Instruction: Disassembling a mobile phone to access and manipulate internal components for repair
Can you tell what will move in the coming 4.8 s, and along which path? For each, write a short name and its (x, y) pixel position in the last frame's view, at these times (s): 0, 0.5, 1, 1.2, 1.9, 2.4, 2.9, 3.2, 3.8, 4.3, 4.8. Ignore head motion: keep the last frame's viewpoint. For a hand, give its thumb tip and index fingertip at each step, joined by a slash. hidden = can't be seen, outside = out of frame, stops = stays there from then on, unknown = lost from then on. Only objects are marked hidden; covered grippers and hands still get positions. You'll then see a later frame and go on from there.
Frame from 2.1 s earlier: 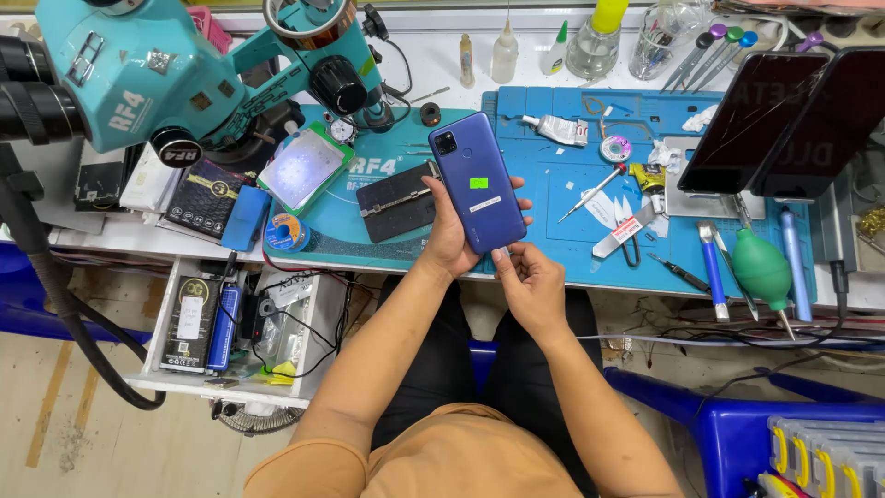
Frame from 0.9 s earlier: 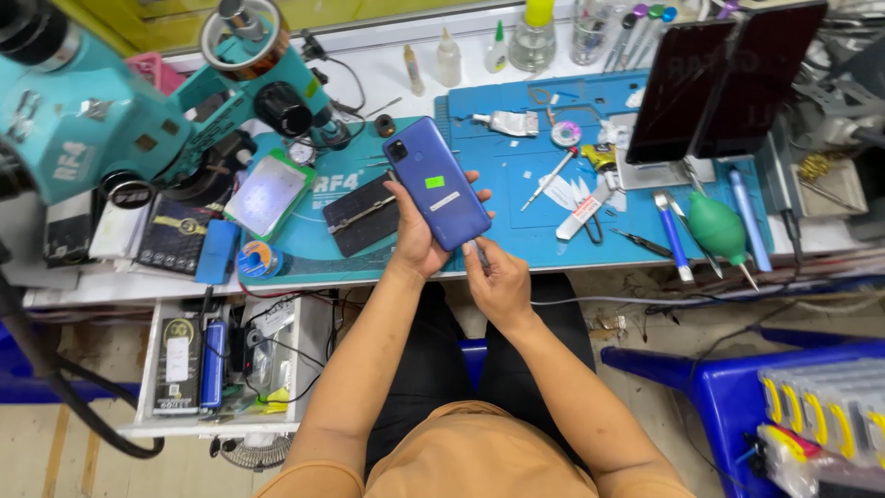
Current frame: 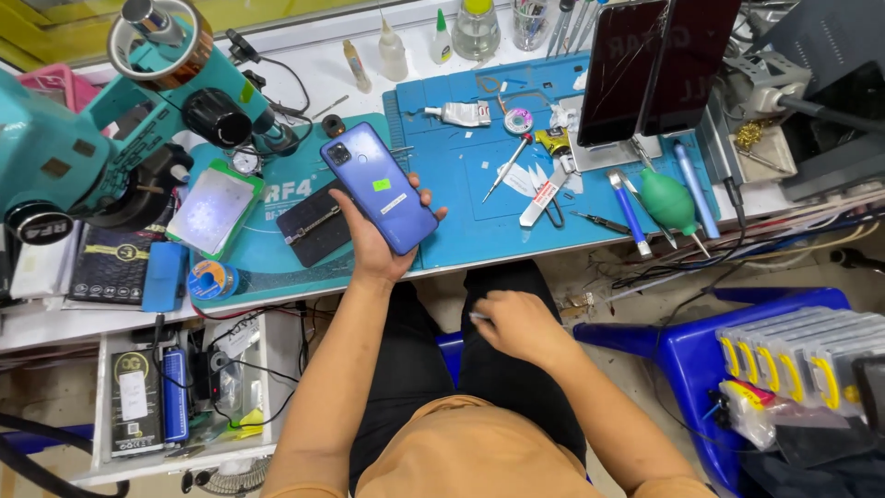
flat metal pry tool: (543, 196) (545, 199) (553, 205) (592, 212) hidden hidden hidden hidden hidden hidden hidden
left hand: (331, 192)/(403, 172) (337, 190)/(389, 164) (352, 188)/(396, 161) (359, 187)/(394, 158) (373, 186)/(395, 159) stops
right hand: (481, 321)/(480, 317) (553, 223)/(531, 207) (564, 204)/(546, 198) (579, 202)/(612, 180) (515, 205)/(510, 206) (515, 216)/(514, 218) (513, 228)/(510, 230) (512, 222)/(511, 224) (512, 226)/(515, 224) (439, 139)/(448, 136) (445, 109)/(427, 105)

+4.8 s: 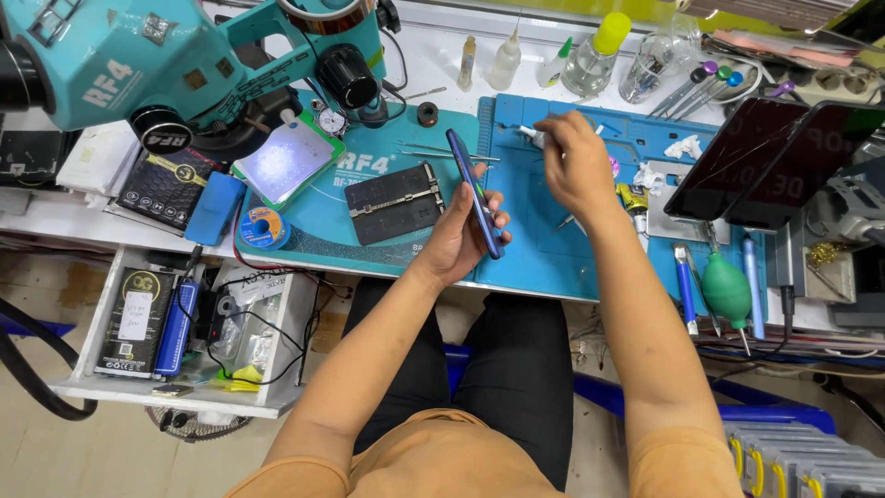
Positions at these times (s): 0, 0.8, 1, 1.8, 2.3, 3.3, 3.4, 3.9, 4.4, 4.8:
smartphone body: (473, 194) (539, 242) (537, 245) (523, 237) (519, 237) stops
flat metal pry tool: hidden (678, 336) (667, 318) (613, 261) (588, 297) (587, 289) (589, 286) (587, 284) (581, 282) (566, 281)
left hand: (465, 182)/(488, 166) (502, 232)/(568, 213) (508, 217)/(582, 234) (512, 216)/(568, 234) (517, 220)/(564, 228) (517, 223)/(559, 220) stops
right hand: (551, 136)/(535, 127) (660, 309)/(658, 283) (636, 295)/(646, 281) (583, 257)/(587, 254) (575, 259)/(574, 267) (577, 255)/(577, 259) (580, 254)/(579, 257) (577, 252)/(575, 260) stops

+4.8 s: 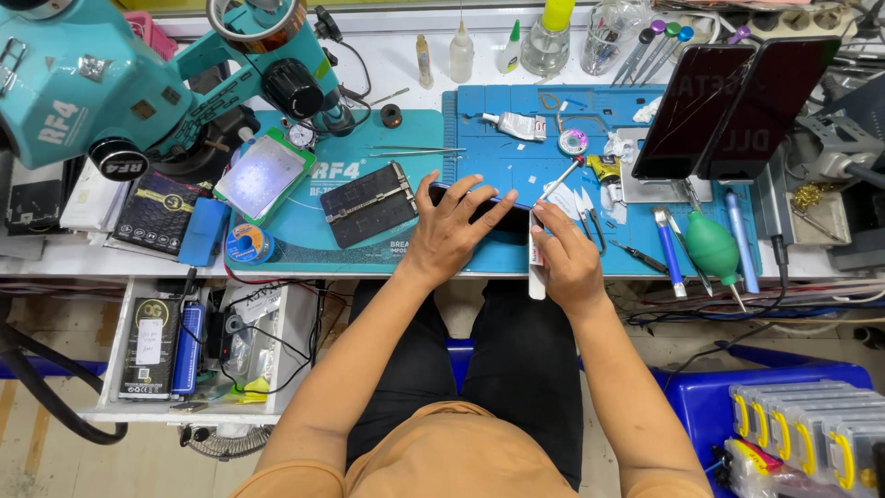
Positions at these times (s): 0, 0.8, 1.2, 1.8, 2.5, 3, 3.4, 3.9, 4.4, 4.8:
smartphone body: (483, 214) (484, 209) (485, 209) (485, 209) (490, 215) (488, 221) (487, 193) (481, 185) stops
flat metal pry tool: (535, 256) (585, 192) (559, 193) (544, 156) (516, 134) (568, 197) (628, 229) (586, 243) (580, 238) (561, 235)
thin silver-handled craft knife: (559, 181) hidden hidden hidden (564, 207) (585, 175) (584, 186) stops
left hand: (482, 207)/(515, 195) (461, 216)/(508, 184) (460, 217)/(508, 182) (460, 227)/(507, 181) (466, 227)/(502, 186) (482, 226)/(470, 186) (512, 195)/(494, 198) (518, 198)/(487, 189) (521, 200)/(482, 185) (520, 198)/(478, 177)
right hand: (536, 229)/(534, 232) (574, 200)/(560, 181) (542, 194)/(547, 204) (542, 166)/(543, 179) (518, 149)/(520, 156) (575, 204)/(582, 205) (628, 216)/(587, 202) (548, 230)/(559, 229) (543, 226)/(551, 228) (542, 221)/(545, 231)

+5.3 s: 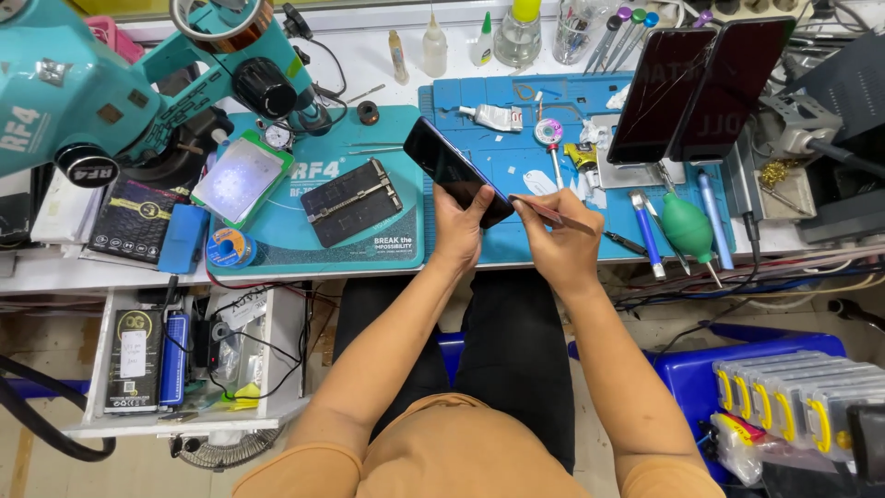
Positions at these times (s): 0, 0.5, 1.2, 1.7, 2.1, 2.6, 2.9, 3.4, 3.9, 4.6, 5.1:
smartphone body: (458, 172) (503, 194) (518, 206) (515, 206) (510, 199) (505, 196) (500, 192) (484, 206) (475, 195) (464, 195) (470, 206)
flat metal pry tool: (553, 216) (609, 230) (587, 197) (523, 254) (638, 184) (589, 199) (525, 243) (574, 191) (556, 193) (503, 211) (515, 203)
left hand: (491, 177)/(460, 168) (524, 211)/(515, 152) (540, 227)/(514, 195) (531, 213)/(509, 198) (541, 219)/(501, 191) (539, 216)/(490, 192) (528, 209)/(487, 188) (515, 214)/(476, 160) (504, 191)/(459, 163) (495, 191)/(459, 181) (482, 170)/(459, 180)
right hand: (519, 201)/(532, 209) (572, 207)/(586, 212) (538, 194)/(555, 189) (528, 212)/(527, 215) (578, 175)/(600, 174) (538, 190)/(552, 193) (521, 200)/(526, 216) (515, 195)/(528, 191) (497, 182)/(517, 183) (491, 191)/(492, 210) (482, 195)/(498, 203)

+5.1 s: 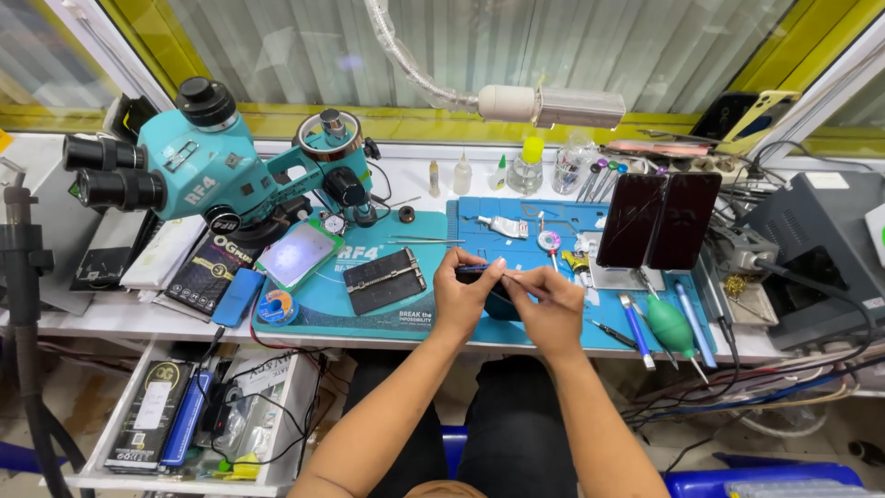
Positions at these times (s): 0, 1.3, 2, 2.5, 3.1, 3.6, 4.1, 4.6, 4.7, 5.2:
flat metal pry tool: (527, 286) (516, 291) (560, 321) (515, 335) (564, 308) (637, 341) (574, 341) (523, 350) (533, 344) (559, 306)
left hand: (501, 259)/(482, 267) (489, 257)/(469, 236) (495, 265)/(470, 233) (492, 269)/(468, 239) (483, 266)/(475, 247) (460, 268)/(456, 265) (519, 292)/(488, 270) (516, 291)/(478, 278) (517, 298)/(476, 279) (525, 300)/(484, 276)
right hand: (500, 278)/(513, 285) (500, 278)/(509, 288) (522, 306)/(537, 316) (512, 306)/(514, 313) (520, 296)/(536, 304) (599, 312)/(613, 325) (535, 318)/(547, 327) (522, 319)/(524, 324) (525, 316)/(524, 323) (534, 296)/(541, 297)

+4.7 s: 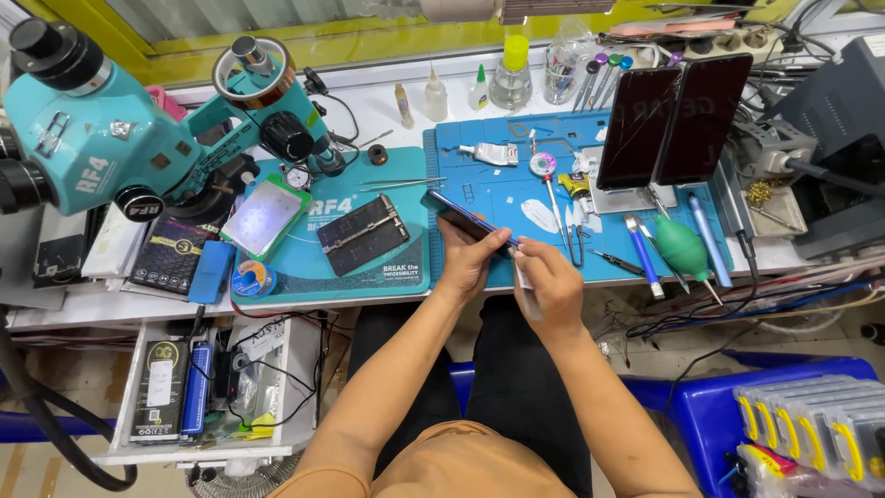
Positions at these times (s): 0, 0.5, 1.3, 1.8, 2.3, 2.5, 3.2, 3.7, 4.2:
smartphone body: (473, 225) (483, 225) (461, 216) (461, 211) (458, 207) (457, 223) stops
blue phone back cover: (474, 220) (482, 218) (462, 210) (464, 204) (456, 205) (456, 219) (465, 218) (481, 209) (508, 203)
flat metal pry tool: (526, 284) (551, 239) (502, 208) (487, 219) (502, 234) (546, 237) (526, 274) (544, 266) (582, 244)
left hand: (507, 231)/(461, 215) (515, 234)/(468, 212) (516, 234)/(470, 212) (516, 235)/(472, 212) (498, 224)/(461, 212) (472, 226)/(457, 189) (477, 229)/(463, 184) (477, 233)/(479, 187) (457, 225)/(471, 204)
right hand: (514, 253)/(514, 262) (522, 231)/(529, 232) (467, 202)/(475, 202) (463, 204)/(475, 218) (472, 207)/(477, 221) (547, 231)/(532, 207) (501, 258)/(497, 245) (526, 246)/(517, 243) (556, 240)/(542, 244)

